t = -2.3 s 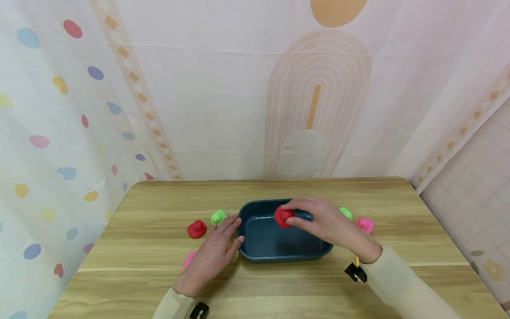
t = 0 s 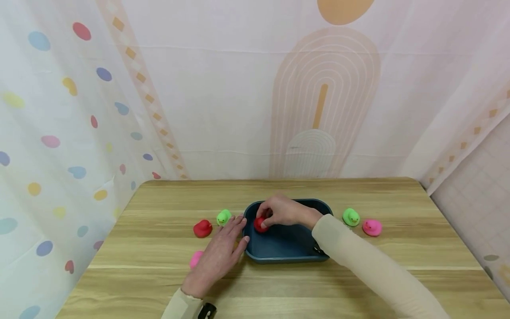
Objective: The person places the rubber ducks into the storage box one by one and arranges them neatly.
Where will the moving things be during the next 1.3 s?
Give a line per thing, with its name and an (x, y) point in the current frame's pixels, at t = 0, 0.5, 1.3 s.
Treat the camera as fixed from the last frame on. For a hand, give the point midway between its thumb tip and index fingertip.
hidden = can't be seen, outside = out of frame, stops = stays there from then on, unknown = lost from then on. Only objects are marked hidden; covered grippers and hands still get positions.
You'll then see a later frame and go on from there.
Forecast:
right hand: (248, 221) (248, 223) (252, 209)

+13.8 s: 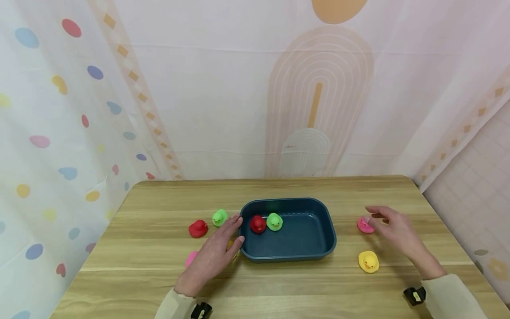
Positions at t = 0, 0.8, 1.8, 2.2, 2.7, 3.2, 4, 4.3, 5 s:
pink rubber duck: (366, 225) (365, 224) (365, 225) (365, 222) (365, 217) (357, 213) (334, 209) (325, 209) (309, 211)
right hand: (353, 212) (350, 217) (352, 218) (352, 216) (352, 213) (345, 209) (322, 206) (313, 207) (298, 209)

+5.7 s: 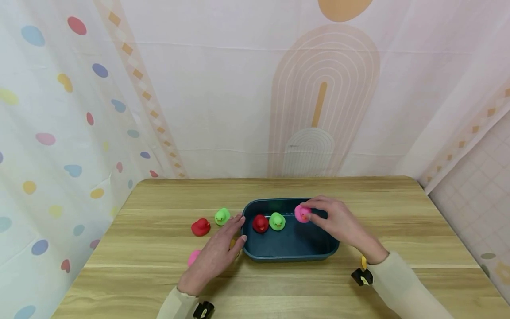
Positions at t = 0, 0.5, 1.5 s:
pink rubber duck: (303, 213) (299, 215) (295, 221)
right hand: (292, 211) (288, 212) (282, 217)

